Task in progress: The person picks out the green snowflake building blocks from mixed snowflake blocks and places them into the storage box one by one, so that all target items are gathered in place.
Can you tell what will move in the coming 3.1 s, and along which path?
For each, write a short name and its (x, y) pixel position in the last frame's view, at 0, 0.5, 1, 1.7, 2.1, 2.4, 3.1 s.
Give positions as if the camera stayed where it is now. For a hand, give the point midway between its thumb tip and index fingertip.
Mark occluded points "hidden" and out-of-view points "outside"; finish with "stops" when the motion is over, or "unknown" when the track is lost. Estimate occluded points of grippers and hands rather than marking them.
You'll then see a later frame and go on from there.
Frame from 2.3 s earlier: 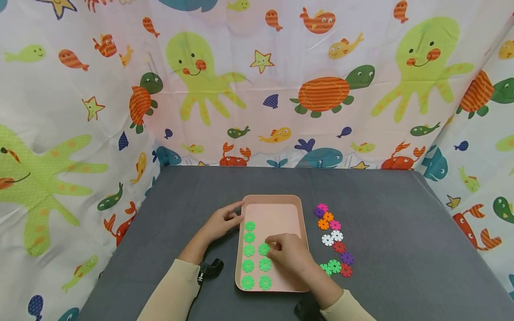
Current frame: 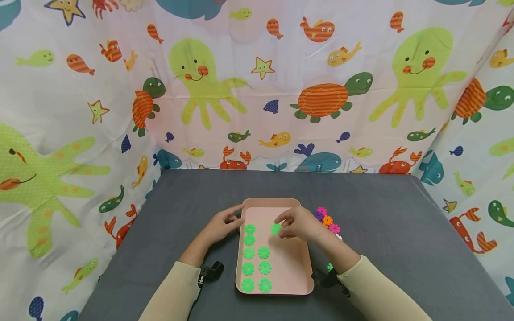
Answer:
green snowflake block: (276, 229) (265, 238) stops
green snowflake block: (331, 267) hidden hidden (333, 265) (330, 257) (312, 225) (266, 226)
right hand: (279, 228) (268, 236) (274, 231) (335, 267) (329, 258) (310, 226) (271, 224)

